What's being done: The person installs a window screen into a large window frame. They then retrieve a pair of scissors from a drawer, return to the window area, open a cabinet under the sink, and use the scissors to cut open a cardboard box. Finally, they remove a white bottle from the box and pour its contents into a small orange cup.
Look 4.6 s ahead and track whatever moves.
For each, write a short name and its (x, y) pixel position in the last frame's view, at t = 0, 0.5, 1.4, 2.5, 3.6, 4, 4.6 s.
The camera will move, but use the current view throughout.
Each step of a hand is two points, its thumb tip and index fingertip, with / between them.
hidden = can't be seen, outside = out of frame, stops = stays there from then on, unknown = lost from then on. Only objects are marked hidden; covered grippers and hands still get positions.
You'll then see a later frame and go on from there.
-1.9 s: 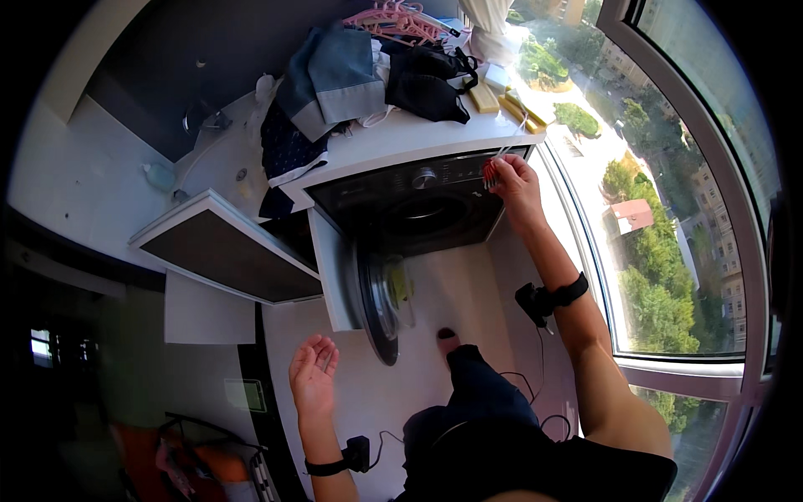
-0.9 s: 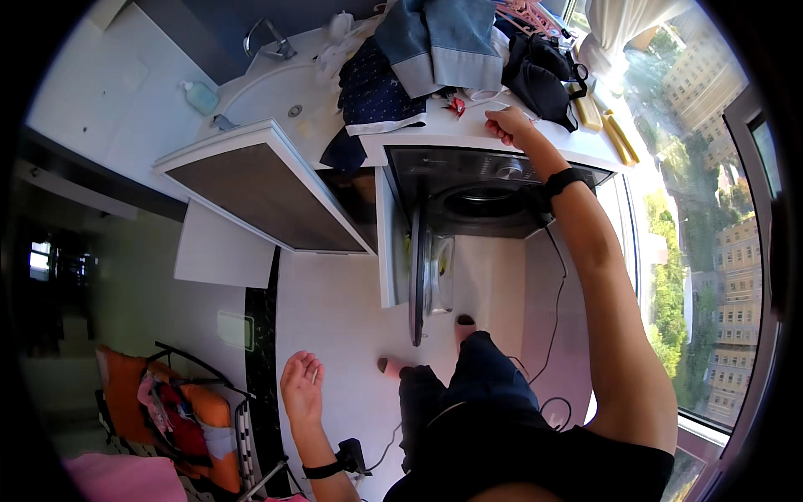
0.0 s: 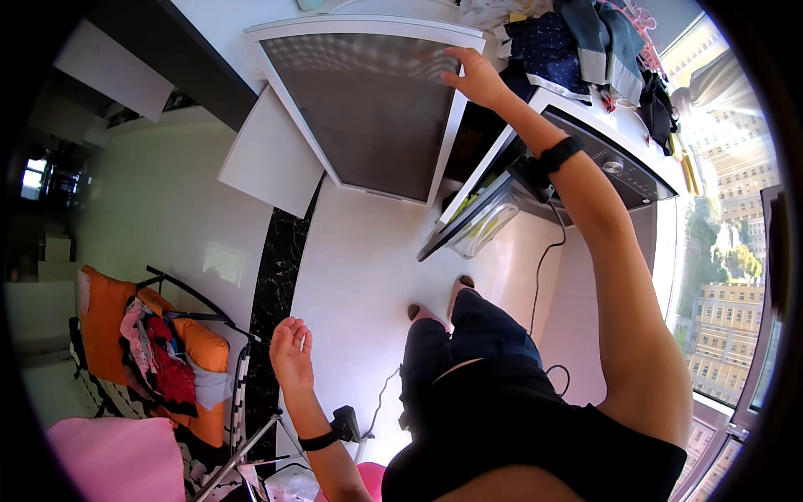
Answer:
left hand: (284, 327)/(289, 319) (330, 263)/(337, 259) (156, 295)/(161, 289) (90, 271)/(90, 269) (65, 242)/(67, 241) (58, 217)/(59, 217) (54, 232)/(55, 231)
right hand: (444, 76)/(445, 51) (439, 47)/(440, 17) (202, 232)/(205, 204) (102, 196)/(102, 190) (80, 179)/(80, 178) (82, 166)/(83, 165) (65, 185)/(66, 184)

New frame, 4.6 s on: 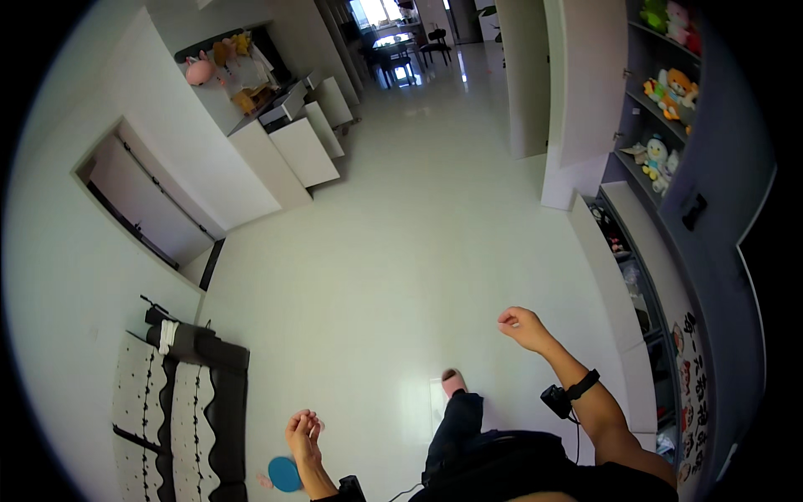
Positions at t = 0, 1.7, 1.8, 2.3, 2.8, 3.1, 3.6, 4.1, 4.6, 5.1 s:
left hand: (303, 414)/(306, 413) (326, 95)/(327, 95) (320, 94)/(321, 94) (299, 101)/(300, 101) (294, 100)/(294, 102) (299, 94)/(299, 95) stops
right hand: (503, 329)/(504, 325) (397, 90)/(398, 91) (383, 85)/(383, 86) (328, 80)/(328, 81) (294, 78)/(293, 81) (294, 86)/(293, 89) (299, 85)/(298, 88) (299, 84)/(300, 87) (294, 90)/(293, 93) (293, 92)/(293, 95)

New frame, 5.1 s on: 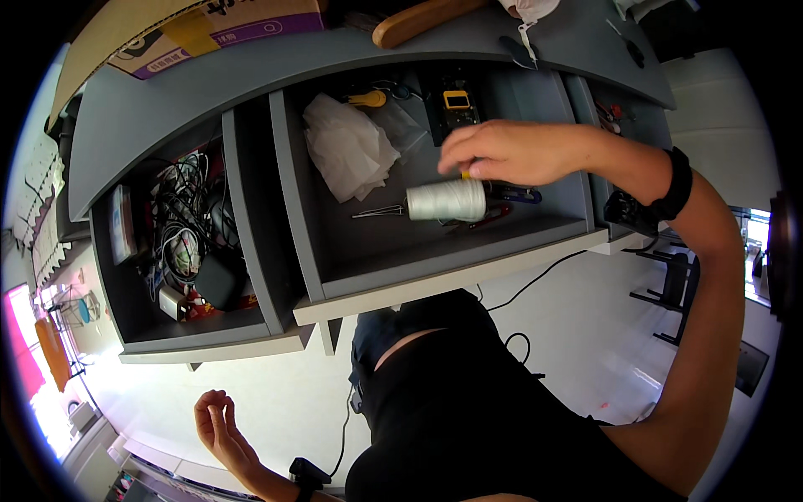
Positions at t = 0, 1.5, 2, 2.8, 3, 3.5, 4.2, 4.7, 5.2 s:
crumpled white tissue: (348, 148) (350, 153) (491, 115) (359, 156) stops
black power bank with yellow strap: (457, 103) hidden hidden (477, 107) (448, 116) stops
left hand: (209, 404)/(213, 395) (222, 405)/(224, 395) (220, 405)/(224, 397) (216, 389)/(221, 382) (218, 392)/(224, 385) (216, 390)/(220, 380) (331, 332)/(331, 292) (358, 322)/(370, 299) (364, 323)/(376, 298)
right hand: (482, 171)/(449, 169) (368, 163)/(356, 164) (521, 107)/(518, 120) (512, 140)/(504, 137) (493, 135)/(469, 130) (663, 133)/(650, 124) (632, 199)/(622, 188) (568, 195)/(540, 190) (521, 222)/(476, 231)

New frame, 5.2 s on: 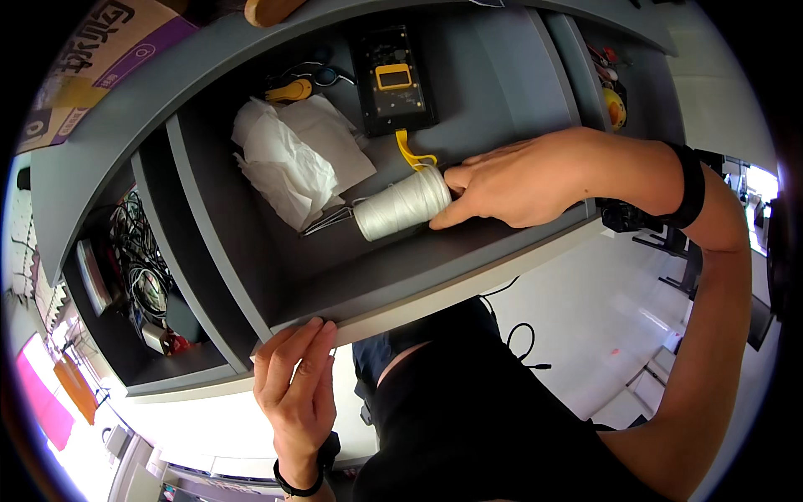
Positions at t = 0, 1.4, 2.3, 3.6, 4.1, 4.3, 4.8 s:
purple-handled thread scissors: hidden (469, 174) (628, 170) (452, 353) (251, 474) (219, 476) (159, 464)
left hand: (325, 353)/(330, 329) (327, 358)/(329, 333) (320, 357)/(322, 328) (271, 441)/(263, 432) (253, 487)/(244, 484) (248, 491)/(240, 488) outside/(215, 501)
right hand: (503, 206)/(448, 222) (509, 194)/(504, 185) (628, 186)/(628, 177) (454, 376)/(426, 361) (252, 485)/(256, 476) (216, 483)/(224, 476) (160, 468)/(163, 466)

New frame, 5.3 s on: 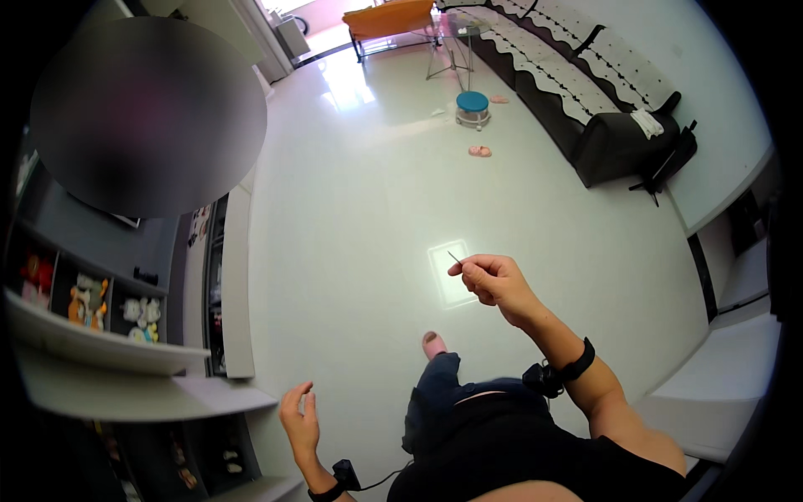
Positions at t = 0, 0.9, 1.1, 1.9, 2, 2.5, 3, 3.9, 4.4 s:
purple-handled thread scissors: (460, 264) (330, 57) (317, 49) (302, 21) (298, 20) (308, 14) (312, 4) outside hidden
left hand: (309, 395)/(309, 386) (261, 121)/(262, 120) (254, 100)/(255, 99) (259, 54)/(259, 54) (259, 53)/(259, 54) (278, 25)/(279, 25) (285, 18)/(285, 18) outside (276, 10)/(272, 9)
right hand: (465, 269)/(454, 278) (331, 55)/(329, 62) (317, 48)/(315, 53) (302, 20)/(300, 24) (299, 19)/(297, 23) (307, 13)/(306, 16) (311, 4)/(310, 6) outside unknown

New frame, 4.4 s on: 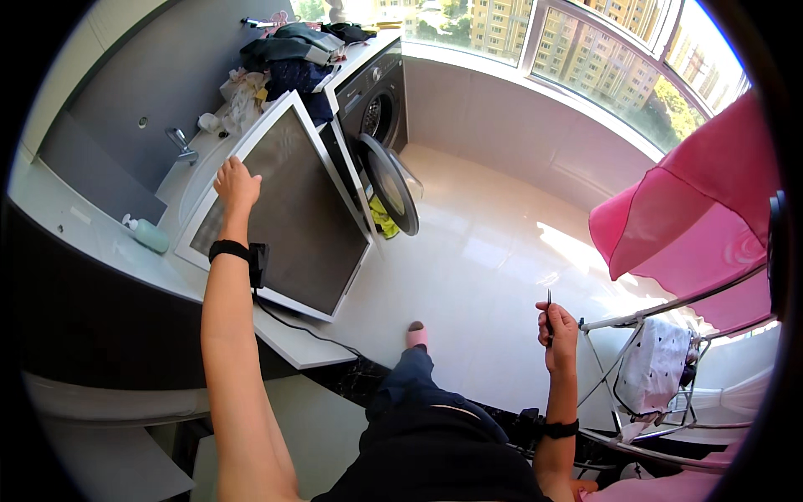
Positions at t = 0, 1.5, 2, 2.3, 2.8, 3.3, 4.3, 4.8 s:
white-framed window screens: (289, 213) (332, 283) (401, 283) (488, 214) (559, 138) (580, 114) (580, 100) (583, 103)
purple-handled thread scissors: hidden (530, 229) (555, 211) (606, 192) (658, 204) (661, 209) (653, 198) (649, 191)
left hand: (256, 176)/(235, 158) (282, 296)/(247, 291) (401, 287)/(376, 260) (503, 198)/(496, 168) (567, 123)/(568, 105) (583, 100)/(588, 89) (578, 78)/(581, 70) (578, 80)/(584, 67)

